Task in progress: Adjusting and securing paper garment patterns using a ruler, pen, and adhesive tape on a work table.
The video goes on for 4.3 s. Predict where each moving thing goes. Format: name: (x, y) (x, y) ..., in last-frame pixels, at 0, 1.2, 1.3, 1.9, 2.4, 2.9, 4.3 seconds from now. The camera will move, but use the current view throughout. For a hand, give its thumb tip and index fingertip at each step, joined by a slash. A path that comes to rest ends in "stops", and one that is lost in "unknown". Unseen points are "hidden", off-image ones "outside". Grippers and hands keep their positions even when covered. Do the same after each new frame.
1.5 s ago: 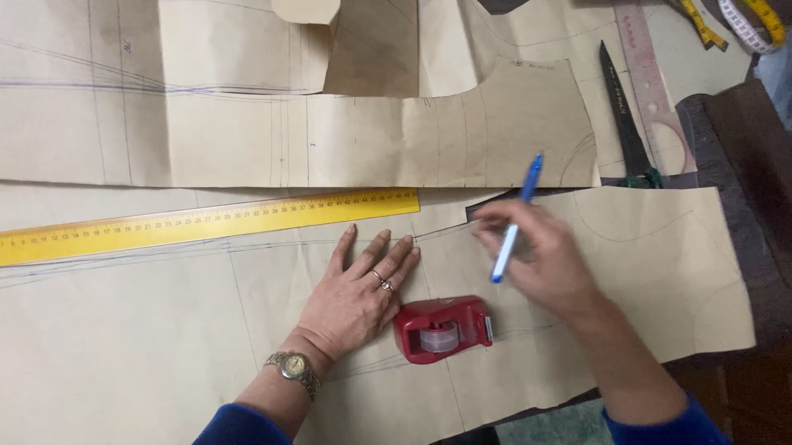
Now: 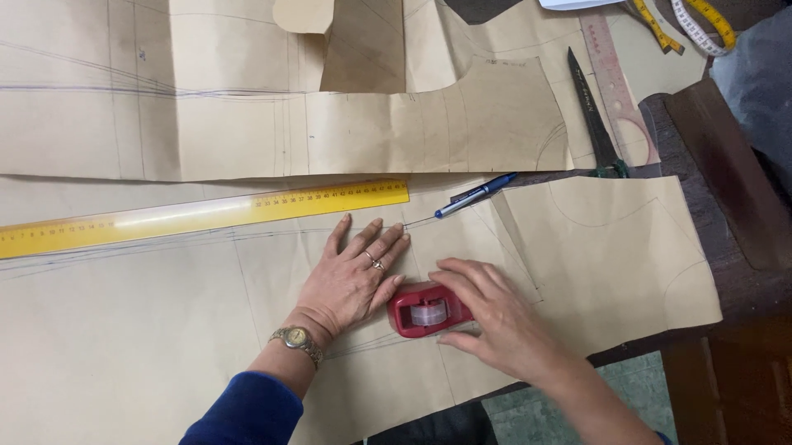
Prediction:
red tape dispenser: (432, 310) (438, 262) (437, 262) (438, 262) (439, 260) (442, 262) (451, 260)
left hand: (401, 278)/(406, 238) (406, 294)/(408, 234) (410, 286)/(407, 234) (411, 289)/(403, 239) (409, 288)/(406, 236) (430, 297)/(418, 232) (460, 280)/(450, 243)
right hand: (437, 344)/(432, 275) (437, 288)/(427, 237) (438, 289)/(428, 239) (439, 288)/(431, 238) (441, 287)/(432, 237) (484, 254)/(476, 234) (491, 259)/(496, 264)

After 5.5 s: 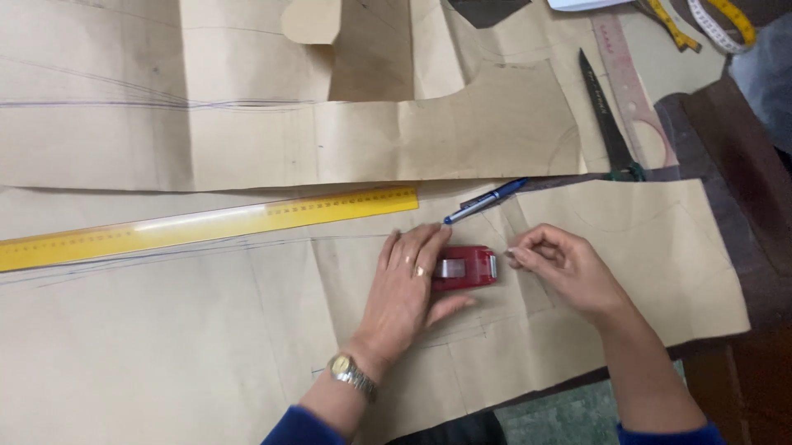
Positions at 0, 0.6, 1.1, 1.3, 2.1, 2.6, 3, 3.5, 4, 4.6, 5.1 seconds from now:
left hand: (475, 302)/(451, 229) (394, 333)/(376, 268) (389, 316)/(361, 257) (371, 302)/(329, 250) (367, 298)/(313, 242) (368, 299)/(312, 242) (358, 299)/(312, 245) (352, 298)/(312, 248) (354, 301)/(333, 249) (355, 298)/(345, 250) (355, 297)/(345, 249)
right hand: (515, 251)/(511, 254) (443, 265)/(443, 234) (443, 326)/(444, 246) (451, 315)/(456, 247) (462, 308)/(471, 241) (463, 312)/(474, 244) (453, 309)/(468, 247) (487, 244)/(468, 218) (441, 265)/(413, 242) (452, 247)/(430, 218) (437, 244)/(416, 231)

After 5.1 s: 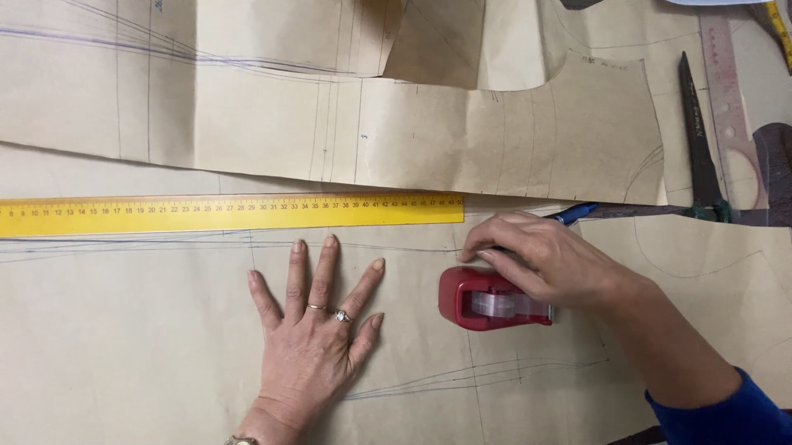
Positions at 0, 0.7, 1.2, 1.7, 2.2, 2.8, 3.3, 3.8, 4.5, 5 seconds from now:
piece of clear tape: hidden hidden hidden hidden hidden hidden (461, 235) (469, 239) (480, 248) (449, 255)
left hand: (381, 320)/(378, 263) (422, 316)/(430, 264) (424, 317)/(443, 261) (426, 316)/(444, 261) (426, 317)/(445, 261) (423, 317)/(442, 264) stops
right hand: (487, 270)/(463, 252) (487, 347)/(476, 256) (484, 338)/(476, 257) (484, 333)/(471, 249) (490, 338)/(474, 246) (486, 220)/(463, 244) (473, 225)/(455, 236) (472, 237)/(458, 239) (478, 237)/(461, 244) (451, 254)/(442, 255)

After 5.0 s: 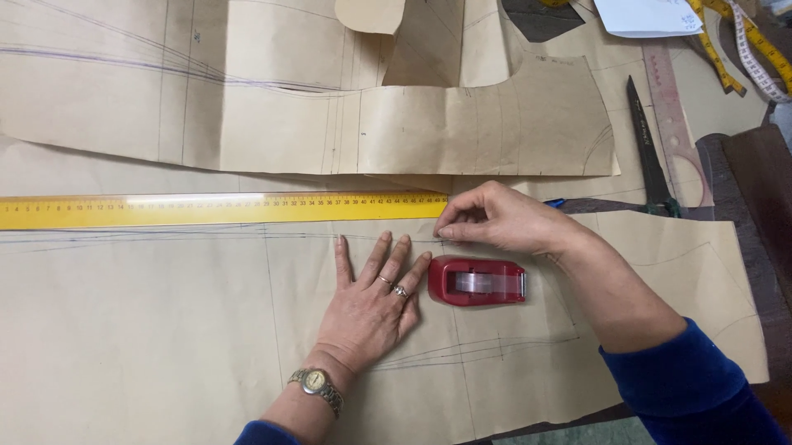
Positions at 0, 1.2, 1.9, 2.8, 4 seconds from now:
right hand: (440, 235)/(433, 239) (421, 230)/(425, 249) (422, 232)/(424, 249) (422, 232)/(422, 250) (430, 232)/(430, 250)

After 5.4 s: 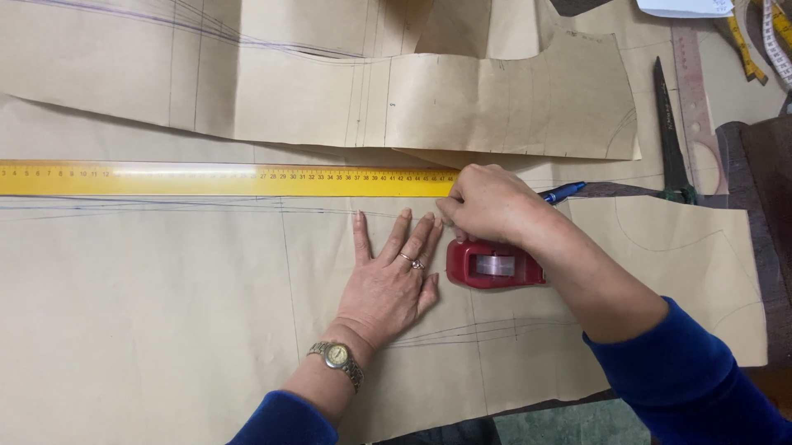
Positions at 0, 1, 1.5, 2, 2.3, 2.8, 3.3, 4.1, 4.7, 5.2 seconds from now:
piece of clear tape: hidden hidden hidden hidden hidden (556, 268) (559, 257) (510, 212) (452, 180) (444, 184)
left hand: (434, 279)/(443, 222) (435, 270)/(456, 225) (438, 271)/(459, 226) (501, 299)/(505, 237) (499, 300)/(503, 243) (510, 292)/(508, 242) (507, 295)/(505, 243) (412, 323)/(415, 254) (396, 276)/(393, 217) (394, 274)/(392, 219)
right hand: (446, 206)/(455, 235) (514, 211)/(503, 220) (539, 258)/(522, 253) (529, 266)/(522, 266) (522, 266)/(531, 271) (568, 274)/(586, 277) (565, 255)/(583, 263) (524, 214)/(510, 219) (474, 200)/(460, 204) (462, 208)/(453, 206)

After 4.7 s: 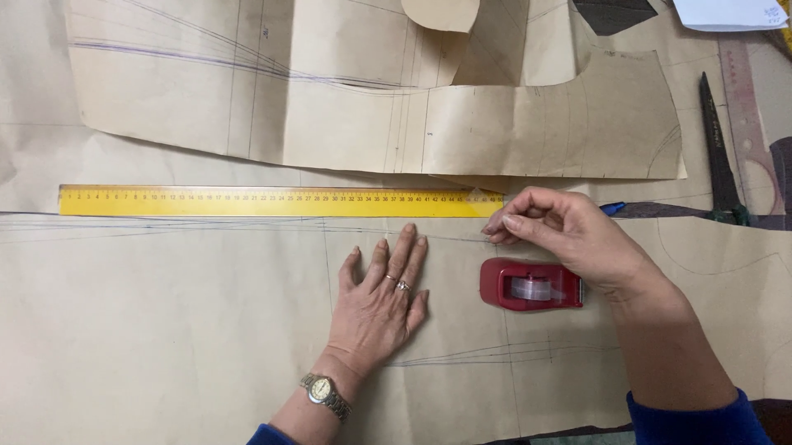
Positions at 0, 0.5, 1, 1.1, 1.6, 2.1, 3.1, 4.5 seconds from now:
piece of clear tape: (483, 203) (475, 208) (474, 234) (474, 233) (465, 234) (446, 236) (456, 236) (439, 223)
left hand: (427, 293)/(424, 237) (424, 291)/(423, 238) (405, 268)/(417, 241) (405, 269)/(417, 242) (406, 262)/(419, 241) (404, 248)/(413, 234) (413, 217)/(413, 221) (411, 207)/(403, 210)
right hand: (505, 223)/(491, 226) (493, 232)/(484, 229) (474, 239)/(467, 236) (475, 237)/(468, 234) (466, 237)/(463, 231) (451, 243)/(444, 235) (457, 237)/(448, 233) (453, 233)/(453, 213)

